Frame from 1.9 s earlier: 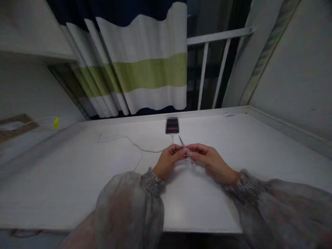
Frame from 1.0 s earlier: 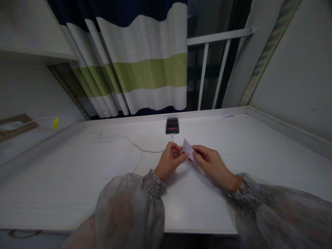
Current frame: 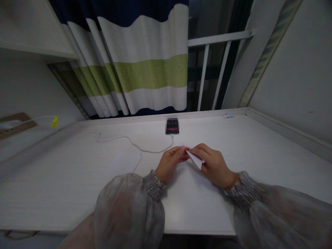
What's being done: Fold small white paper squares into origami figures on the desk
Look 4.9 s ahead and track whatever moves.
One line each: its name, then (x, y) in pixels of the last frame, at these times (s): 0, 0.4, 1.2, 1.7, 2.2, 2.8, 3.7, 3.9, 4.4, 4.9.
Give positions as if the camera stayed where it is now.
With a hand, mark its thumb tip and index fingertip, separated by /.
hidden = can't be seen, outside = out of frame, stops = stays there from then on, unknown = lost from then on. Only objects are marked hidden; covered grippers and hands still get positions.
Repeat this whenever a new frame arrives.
folded white paper square: (196, 160) (197, 164) (193, 160) (190, 160) (190, 159) (189, 163) (183, 158) (186, 165) (189, 162) (193, 165)
left hand: (186, 148)/(190, 151) (191, 154)/(193, 154) (189, 152)/(190, 154) (186, 152)/(187, 154) (191, 155)/(188, 153) (189, 152)/(187, 156) (183, 150)/(181, 154) (187, 154)/(185, 158) (191, 157)/(188, 160) (193, 159)/(191, 161)
right hand: (198, 158)/(187, 152) (195, 158)/(188, 155) (199, 152)/(192, 147) (188, 154)/(188, 156) (189, 153)/(189, 156) (188, 155)/(189, 158) (196, 145)/(197, 149) (187, 157)/(189, 159) (189, 154)/(192, 157) (189, 154)/(192, 157)

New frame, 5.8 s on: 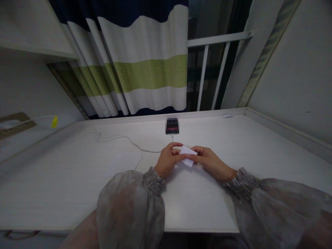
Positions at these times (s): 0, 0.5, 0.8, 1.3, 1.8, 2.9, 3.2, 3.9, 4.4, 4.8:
folded white paper square: (188, 156) (187, 155) (184, 154) (181, 151) (178, 150) (191, 152) (193, 153) (192, 152) stops
left hand: (191, 155)/(183, 146) (189, 154)/(183, 145) (186, 152)/(179, 144) (184, 149)/(176, 142) (181, 148)/(173, 142) (185, 147)/(184, 144) (191, 159)/(190, 151) (191, 159)/(190, 150) (191, 160)/(190, 155) (190, 159)/(187, 155)
right hand: (186, 156)/(187, 157) (185, 160)/(187, 163) (185, 160)/(189, 167) (185, 159)/(190, 162) (191, 157)/(195, 159) (193, 154)/(195, 158) (195, 153)/(199, 157) (193, 153)/(198, 158) (193, 154)/(198, 158) (193, 155)/(195, 158)

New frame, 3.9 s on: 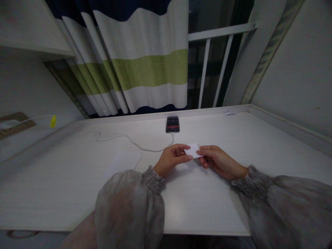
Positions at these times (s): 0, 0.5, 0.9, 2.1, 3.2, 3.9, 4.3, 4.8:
folded white paper square: (193, 151) (193, 151) (191, 151) (193, 161) (195, 161) (194, 162) stops
left hand: (193, 158)/(191, 149) (193, 159)/(191, 154) (191, 158)/(189, 154) (191, 165)/(191, 166) (190, 162)/(190, 163) (191, 164)/(189, 163) (191, 161)/(188, 161) (189, 160)/(186, 160)
right hand: (195, 152)/(200, 157) (195, 153)/(200, 157) (194, 154)/(197, 157) (199, 165)/(195, 168) (198, 166)/(199, 167) stops

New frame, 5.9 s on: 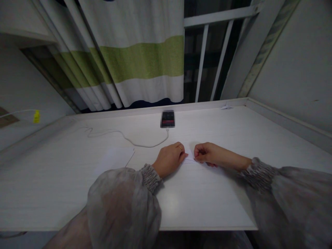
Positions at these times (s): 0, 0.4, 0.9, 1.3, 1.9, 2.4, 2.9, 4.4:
right hand: (197, 160)/(198, 159) (199, 162)/(198, 161) (199, 163)/(199, 162) (197, 162)/(186, 155) (199, 162)/(188, 164) (197, 164)/(191, 167) (197, 164)/(193, 169) (199, 164)/(184, 161)

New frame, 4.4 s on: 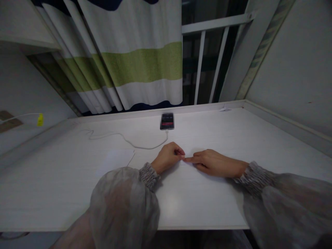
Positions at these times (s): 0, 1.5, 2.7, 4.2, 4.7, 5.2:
left hand: (183, 157)/(183, 155) (179, 156)/(183, 155) (186, 161)/(190, 158) (187, 166)/(189, 163) stops
right hand: (196, 165)/(182, 163) (199, 165)/(197, 172) (197, 160)/(192, 163) (196, 158)/(192, 160) (193, 157)/(194, 158) (192, 157)/(194, 157)

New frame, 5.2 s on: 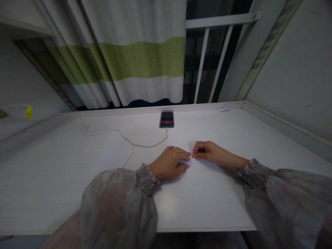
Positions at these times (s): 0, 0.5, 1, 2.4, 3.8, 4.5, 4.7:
left hand: (188, 166)/(191, 163) (192, 166)/(190, 163) (193, 165)/(192, 159) (193, 164)/(195, 161) (189, 166)/(193, 166) (192, 166)/(197, 166) (194, 167)/(199, 161)

